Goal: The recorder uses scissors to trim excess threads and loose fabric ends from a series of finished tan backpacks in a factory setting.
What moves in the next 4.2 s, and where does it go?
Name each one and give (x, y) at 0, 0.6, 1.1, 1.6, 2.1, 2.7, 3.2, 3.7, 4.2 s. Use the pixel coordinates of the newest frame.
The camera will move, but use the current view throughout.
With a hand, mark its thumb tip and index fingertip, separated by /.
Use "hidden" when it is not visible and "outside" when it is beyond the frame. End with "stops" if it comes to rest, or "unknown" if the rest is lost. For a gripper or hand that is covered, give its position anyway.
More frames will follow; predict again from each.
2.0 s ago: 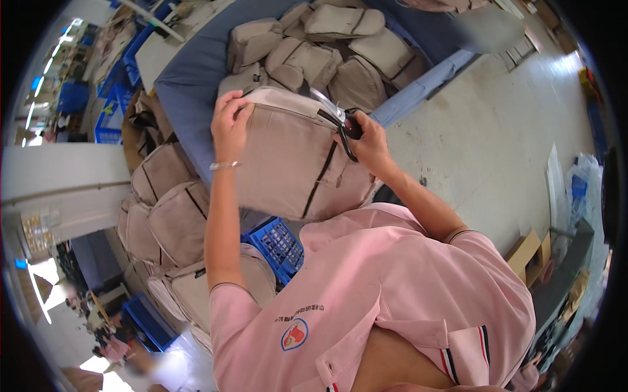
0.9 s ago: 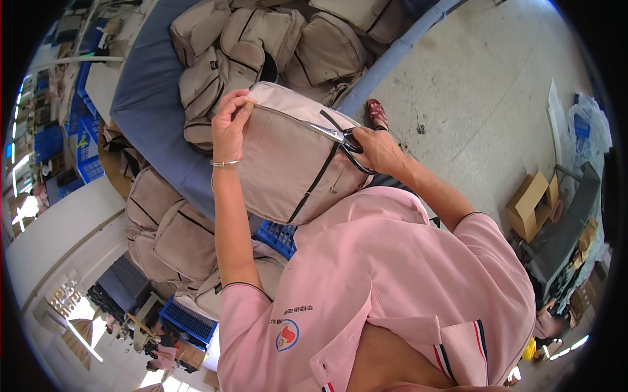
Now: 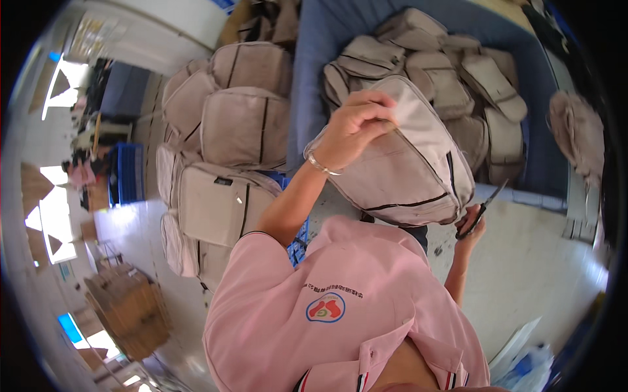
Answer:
black-handled scissors: (481, 211) (430, 170) (436, 191) (478, 199) (524, 176) (529, 178) (502, 183) (478, 199) (472, 189)
tan backpack: (397, 157) (188, 115) (196, 117) (184, 123) stops
tan backpack: (494, 86) (494, 86) (494, 86) (494, 86) (494, 86) (507, 92) (463, 173) (432, 166) (432, 167)
left hand: (386, 128)/(391, 124) (133, 166)/(130, 164) (214, 143)/(196, 142) (307, 95)/(295, 91) (495, 116)/(490, 122) (493, 75)/(491, 75) (408, 193)/(411, 187) (385, 213)/(386, 211) (385, 212)/(385, 212)
right hand: (475, 206)/(466, 210) (421, 170)/(424, 177) (424, 196)/(437, 205) (468, 198)/(472, 212) (520, 177)/(527, 184) (523, 177)/(528, 187) (492, 185)/(493, 187) (469, 206)/(475, 210) (466, 196)/(473, 207)

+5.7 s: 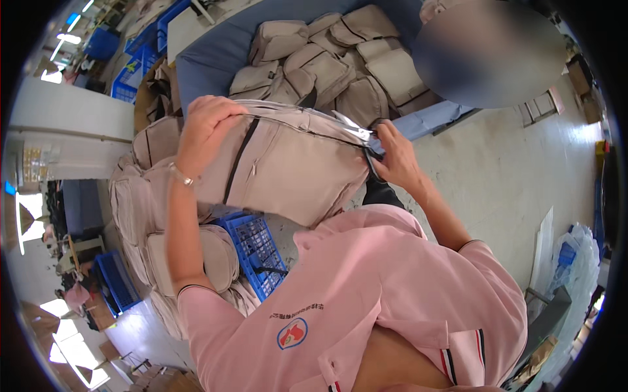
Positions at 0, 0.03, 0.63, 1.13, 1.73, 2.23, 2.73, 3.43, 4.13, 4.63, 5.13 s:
black-handled scissors: (365, 136) (364, 137) (364, 125) (356, 127) (361, 135) (379, 117) (370, 140) (397, 176) (410, 182) (408, 172) (416, 161)
tan backpack: (285, 165) (287, 159) (310, 142) (310, 139) (310, 140) (305, 138) (300, 143) (351, 147) (361, 147) stops
left hand: (237, 116)/(241, 113) (245, 117)/(249, 114) (277, 110)/(278, 109) (275, 111)/(278, 110) (279, 115)/(281, 114) (250, 113)/(254, 108) (327, 192)/(331, 187) (323, 155)/(310, 146) (318, 161)/(312, 161) (318, 163)/(313, 161) (321, 167)/(316, 165)
right hand: (368, 155)/(379, 137) (365, 156)/(378, 137) (370, 141)/(380, 118) (363, 143)/(372, 124) (364, 149)/(375, 132) (370, 130)/(386, 123) (357, 143)/(360, 148) (384, 183)/(393, 181) (400, 187)/(411, 197) (396, 178)/(409, 188) (403, 163)/(415, 175)

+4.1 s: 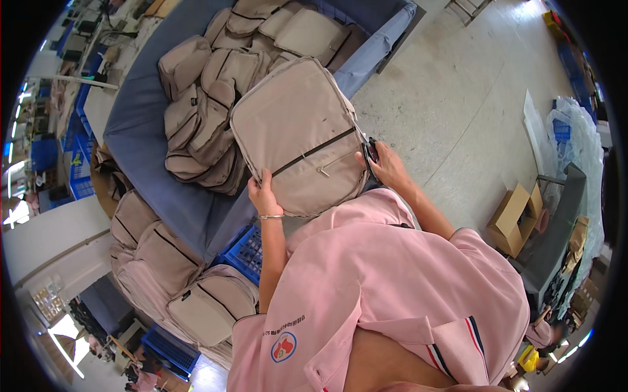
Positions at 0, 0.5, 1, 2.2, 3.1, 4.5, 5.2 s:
black-handled scissors: (366, 144) (360, 134) (362, 120) (351, 95) (353, 138) (279, 111) (282, 116)
tan backpack: (297, 137) (297, 137) (296, 136) (293, 133) (277, 155) (237, 164) (238, 168)
left hand: (266, 170)/(263, 171) (267, 171)/(263, 170) (272, 174)/(268, 172) (268, 173)/(266, 170) (246, 201)/(247, 204) (190, 186)/(187, 184) (192, 191)/(188, 187)
right hand: (357, 155)/(375, 156) (349, 147)/(369, 149) (349, 128)/(369, 133) (339, 99)/(354, 112) (335, 131)/(339, 132) (295, 118)/(286, 93) (296, 124)/(285, 101)

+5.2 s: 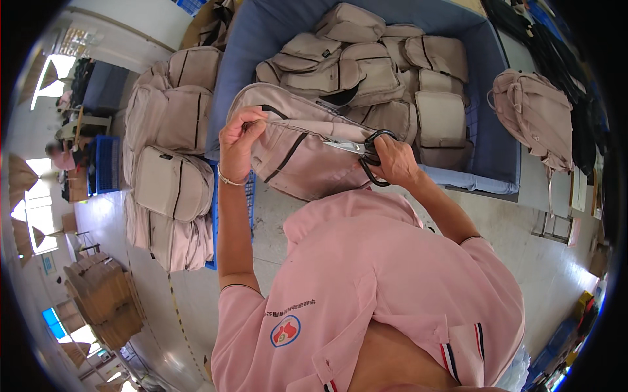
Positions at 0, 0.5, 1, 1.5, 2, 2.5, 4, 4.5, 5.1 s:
black-handled scissors: (363, 150) (358, 147) (376, 135) (279, 168) (222, 179) (185, 166) (187, 78) (192, 75) (170, 152)
tan backpack: (144, 113) (144, 113) (144, 113) (144, 113) (144, 113) (144, 113) (168, 91) (174, 90) (183, 86)
tan backpack: (302, 145) (296, 144) (219, 177) (113, 230) (144, 233) (148, 234) (144, 234) stops
left hand: (262, 123)/(263, 119) (264, 127)/(264, 123) (182, 187)/(178, 185) (81, 234)/(80, 231) (157, 216)/(145, 220) (158, 223)/(149, 225) (155, 182)/(149, 179) (150, 186)/(147, 185) (151, 221)/(143, 228)
right hand: (363, 164)/(376, 145) (356, 163)/(374, 145) (360, 148)/(380, 142) (278, 174)/(284, 171) (219, 190)/(224, 181) (190, 169)/(187, 163) (183, 84)/(189, 83) (188, 83)/(195, 83) (171, 159)/(172, 149)

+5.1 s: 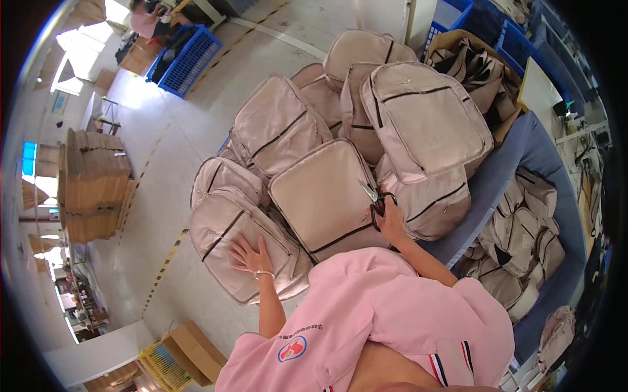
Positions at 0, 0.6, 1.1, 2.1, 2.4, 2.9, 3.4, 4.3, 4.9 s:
black-handled scissors: (376, 200) (312, 181) (298, 169) (233, 144) (240, 149) (235, 122) (252, 117) (256, 115) (308, 155)
tan backpack: (240, 245) (221, 223) (209, 209) (213, 216) (224, 215) (221, 214) (204, 208) stops
tan backpack: (278, 125) (244, 114) (234, 105) (209, 127) (216, 128) (207, 132) (224, 125) (215, 136) (205, 128)
blue plastic crate of backpacks: (280, 206) (254, 187) (240, 183) (237, 179) (237, 179) (237, 179) (237, 179) (237, 179) (244, 180)
right hand: (372, 210)/(384, 201) (311, 189)/(319, 178) (296, 171)/(304, 163) (238, 149)/(237, 140) (244, 153)/(242, 144) (234, 131)/(235, 125) (252, 124)/(252, 119) (256, 122)/(256, 111) (308, 159)/(311, 150)

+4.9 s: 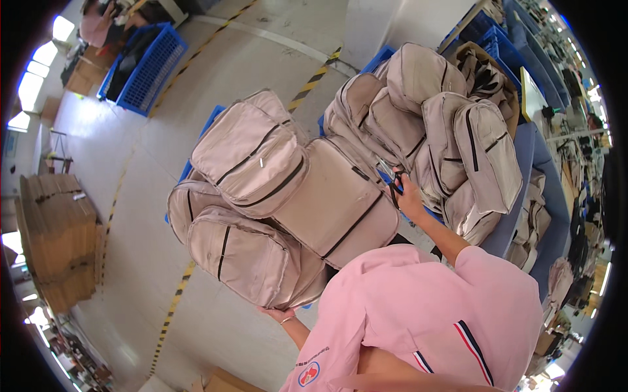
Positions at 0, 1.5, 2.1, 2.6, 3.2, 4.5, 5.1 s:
black-handled scissors: (394, 180) (323, 150) (270, 140) (277, 143) (184, 236) (110, 294) (82, 187)
tan backpack: (243, 258) (185, 215) (154, 194) (156, 196) (155, 190) (155, 190) (186, 211)
tan backpack: (250, 152) (190, 123) (166, 107) (171, 111) hidden (94, 162) (168, 105)
blue plastic crate of backpacks: (275, 211) (231, 185) (207, 172) (216, 182) (233, 179) stops
left hand: (256, 306)/(265, 293) (198, 263)/(204, 254) (159, 233)/(166, 226) (160, 238)/(169, 232) (136, 273)/(145, 264) (104, 287)/(108, 287) (84, 184)/(87, 185)
right hand: (394, 185)/(397, 175) (319, 157)/(320, 160) (265, 142)/(263, 145) (267, 149)/(272, 149) (182, 236)/(182, 233) (90, 136)/(94, 134) (156, 133)/(158, 130)

